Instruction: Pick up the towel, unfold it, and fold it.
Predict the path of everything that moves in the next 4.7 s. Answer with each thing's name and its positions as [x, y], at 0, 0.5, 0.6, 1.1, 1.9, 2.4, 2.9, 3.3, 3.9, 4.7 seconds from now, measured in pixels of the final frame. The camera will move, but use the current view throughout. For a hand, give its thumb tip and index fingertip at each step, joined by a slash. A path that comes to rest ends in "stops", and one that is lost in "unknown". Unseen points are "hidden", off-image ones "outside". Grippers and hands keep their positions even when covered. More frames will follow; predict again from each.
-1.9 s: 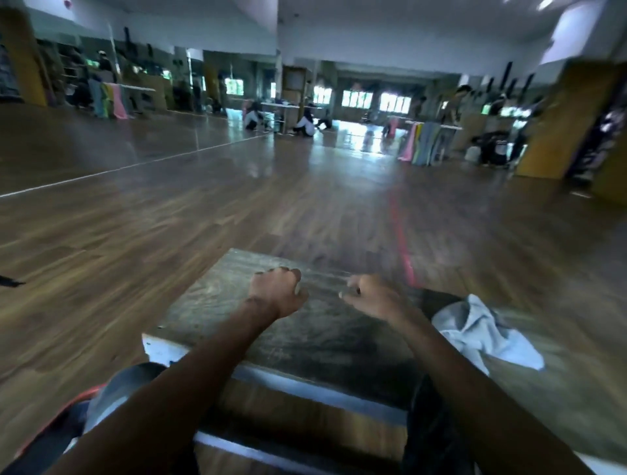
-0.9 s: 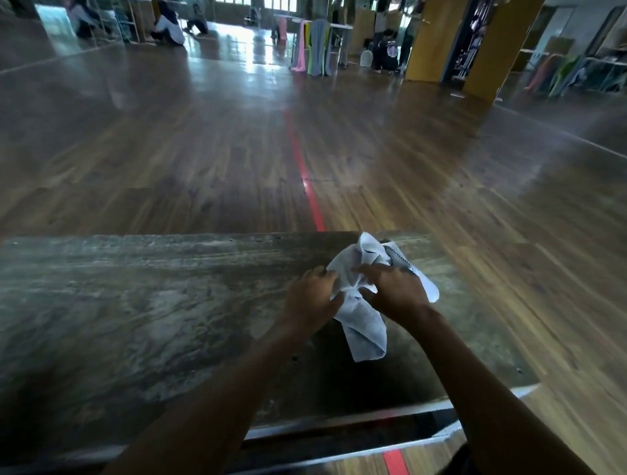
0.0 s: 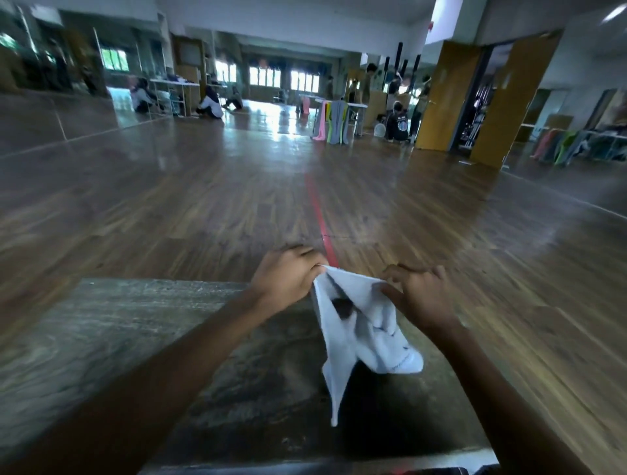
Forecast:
white towel with checkered stripe: [361, 328] [214, 302] [202, 319] [245, 323] [247, 349] [246, 327] [244, 338] [245, 343] [246, 333] [229, 247]
left hand: [323, 266]/[321, 272] [228, 173]/[235, 172] [214, 166]/[220, 168] [163, 173]/[172, 176] [292, 258]/[287, 259] [273, 228]/[267, 228] [275, 229]/[271, 229] [276, 216]/[275, 219] [250, 198]/[248, 208] [113, 82]/[98, 89]
right hand: [383, 287]/[386, 286] [319, 217]/[336, 211] [310, 218]/[324, 210] [332, 248]/[337, 244] [301, 246]/[304, 245] [329, 214]/[329, 216] [314, 233]/[318, 238] [306, 252]/[304, 255] [317, 295]/[324, 299] [378, 146]/[381, 146]

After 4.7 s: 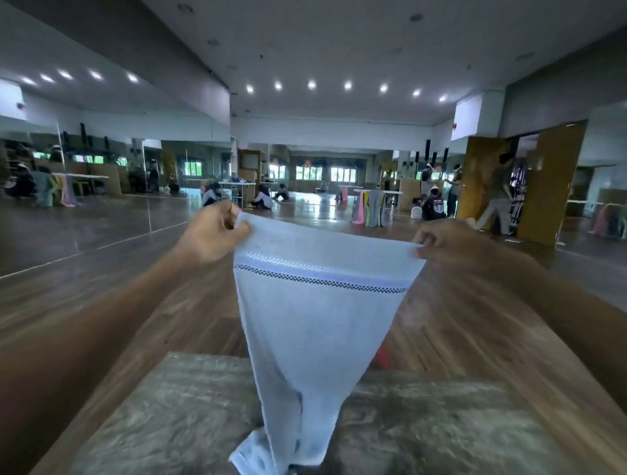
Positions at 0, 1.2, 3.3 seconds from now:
white towel with checkered stripe: [313, 328] [334, 271] outside
left hand: [248, 224]/[241, 229] [249, 149]/[252, 148] [251, 438]/[251, 438]
right hand: [414, 253]/[416, 253] [424, 148]/[426, 150] [392, 451]/[395, 451]

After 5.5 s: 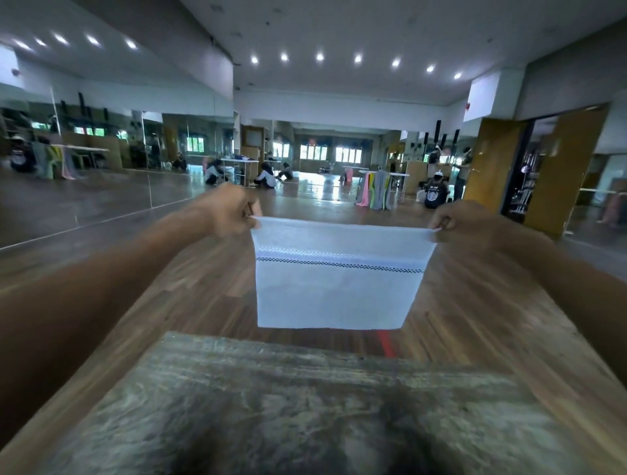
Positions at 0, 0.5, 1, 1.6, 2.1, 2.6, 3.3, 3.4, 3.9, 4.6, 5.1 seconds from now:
white towel with checkered stripe: [338, 274] [341, 315] [341, 344] [336, 465] [336, 442] [336, 447] [341, 390] [340, 352] [334, 416] [333, 454] [335, 454]
left hand: [257, 226]/[256, 224] [262, 233]/[261, 231] [260, 327]/[254, 327] [253, 450]/[254, 442] [272, 395]/[268, 396] [273, 396]/[271, 391] [275, 356]/[275, 353] [271, 335]/[271, 331] [257, 438]/[263, 431] outside/[295, 474] outside
right hand: [434, 236]/[432, 233] [431, 239]/[434, 236] [424, 332]/[427, 335] [427, 467]/[431, 470] [409, 417]/[407, 423] [401, 420]/[397, 409] [414, 375]/[418, 371] [416, 357]/[420, 350] [419, 458]/[413, 446] outside/[379, 473] outside

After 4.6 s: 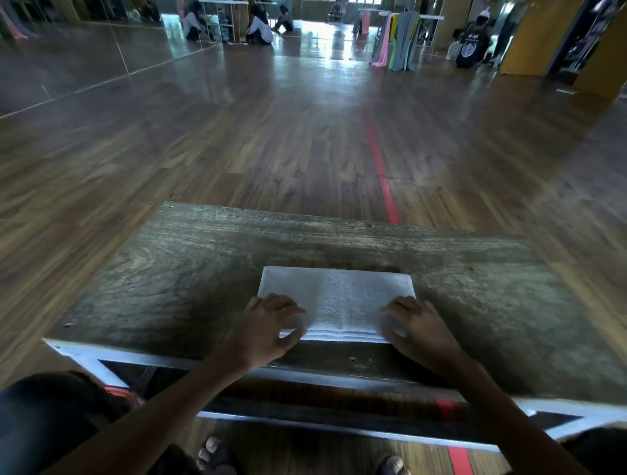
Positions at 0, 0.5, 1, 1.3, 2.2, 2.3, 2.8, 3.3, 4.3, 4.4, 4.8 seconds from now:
white towel with checkered stripe: [338, 304] [340, 304] [339, 305] [338, 306] [338, 306] [338, 306] [338, 306] [335, 305] [300, 311] [311, 314] [321, 314]
left hand: [301, 330]/[301, 318] [312, 321]/[317, 322] [297, 339]/[295, 342] [322, 340]/[322, 306] [324, 295]/[318, 268] [323, 296]/[318, 269] [283, 303]/[268, 276] [255, 324]/[248, 329] [250, 298]/[248, 295] [283, 316]/[281, 304] [344, 358]/[349, 342]
right hand: [382, 329]/[381, 318] [376, 329]/[372, 326] [386, 344]/[385, 340] [365, 334]/[361, 308] [339, 300]/[341, 279] [345, 298]/[350, 276] [392, 290]/[402, 277] [271, 275]/[268, 263] [301, 241]/[292, 243] [321, 254]/[313, 255] [365, 284]/[362, 284]

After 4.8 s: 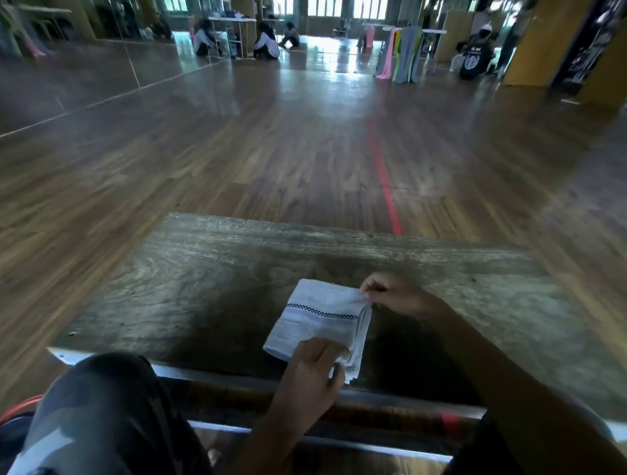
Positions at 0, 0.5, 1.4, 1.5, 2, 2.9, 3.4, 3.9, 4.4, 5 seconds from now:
white towel with checkered stripe: [320, 325] [322, 325] [344, 341] [344, 341] [343, 341] [343, 336] stops
left hand: [343, 370]/[348, 354] [356, 381]/[359, 359] [318, 326]/[302, 316] [310, 313]/[304, 292] [322, 301]/[325, 297] [315, 293]/[318, 297] [336, 321]/[330, 299] [330, 291]/[332, 290] [332, 284]/[334, 292] [334, 314]/[326, 287]
right hand: [365, 295]/[362, 295] [363, 303]/[365, 301] [360, 296]/[360, 282] [365, 291]/[365, 283] [382, 316]/[381, 308] [378, 304]/[376, 304] [349, 325]/[365, 308] [360, 298]/[356, 291] [359, 289]/[354, 293] [344, 312]/[351, 287]

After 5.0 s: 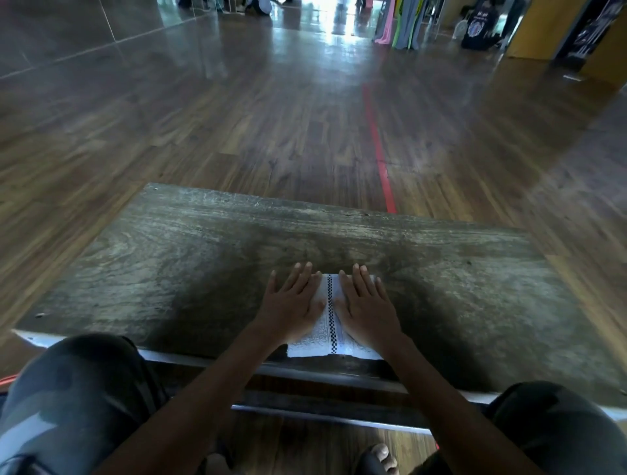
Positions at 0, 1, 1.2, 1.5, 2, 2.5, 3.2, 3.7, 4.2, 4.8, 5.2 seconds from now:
white towel with checkered stripe: [333, 315] [335, 319] [333, 319] [334, 321] [340, 320] [340, 320] [320, 302] stops
left hand: [326, 297]/[318, 268] [321, 361]/[318, 350] [321, 359]/[318, 352] [314, 364]/[313, 359] [303, 327]/[292, 307] [352, 310]/[343, 283] [328, 290]/[323, 265] [327, 290]/[324, 264] [328, 290]/[323, 264] [304, 299]/[290, 273] [300, 307]/[285, 275]
right hand: [336, 297]/[344, 269] [313, 306]/[321, 271] [313, 305]/[322, 269] [315, 303]/[328, 266] [379, 298]/[377, 291] [376, 339]/[384, 340] [352, 337]/[357, 328] [347, 328]/[360, 322] [341, 335]/[349, 321] [329, 301]/[333, 278] [340, 298]/[349, 274]

